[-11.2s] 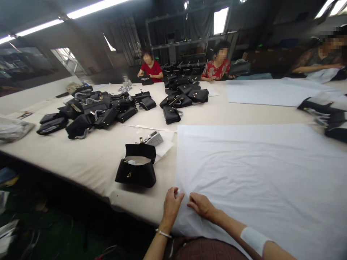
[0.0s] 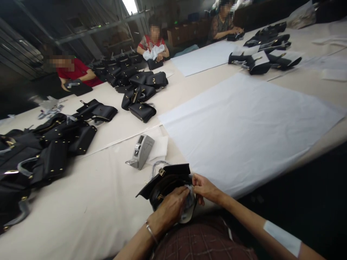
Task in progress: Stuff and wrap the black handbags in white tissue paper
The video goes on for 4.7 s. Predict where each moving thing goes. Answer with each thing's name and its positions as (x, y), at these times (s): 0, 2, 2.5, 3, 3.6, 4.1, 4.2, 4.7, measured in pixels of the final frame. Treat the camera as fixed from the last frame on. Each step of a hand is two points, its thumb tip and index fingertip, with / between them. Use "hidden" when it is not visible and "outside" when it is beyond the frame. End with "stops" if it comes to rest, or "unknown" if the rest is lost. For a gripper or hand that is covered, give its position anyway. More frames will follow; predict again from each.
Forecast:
black handbag with gold clasp: (169, 192) (172, 191) (167, 186) (161, 180) stops
white tissue paper sheet: (247, 130) (247, 130) (247, 130) (256, 122) (260, 112) (245, 116) (247, 117) (252, 118)
left hand: (183, 201)/(192, 193) (170, 204)/(175, 208) unknown
right hand: (194, 192)/(193, 184) (186, 209)/(186, 210) (210, 179)/(210, 173) (211, 182)/(208, 177) (214, 174)/(215, 176) (216, 177)/(213, 174) (214, 177)/(213, 175) (215, 176)/(216, 172)

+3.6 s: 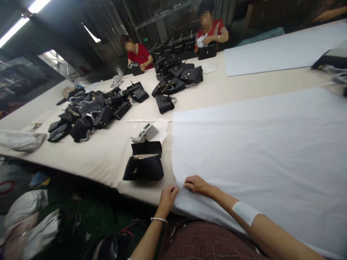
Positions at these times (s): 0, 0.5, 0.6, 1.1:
white tissue paper sheet: (260, 159) (241, 153) (244, 155) (249, 158)
left hand: (178, 188)/(177, 194) (181, 191)/(178, 195) (183, 191)/(178, 195) (186, 193)/(179, 195)

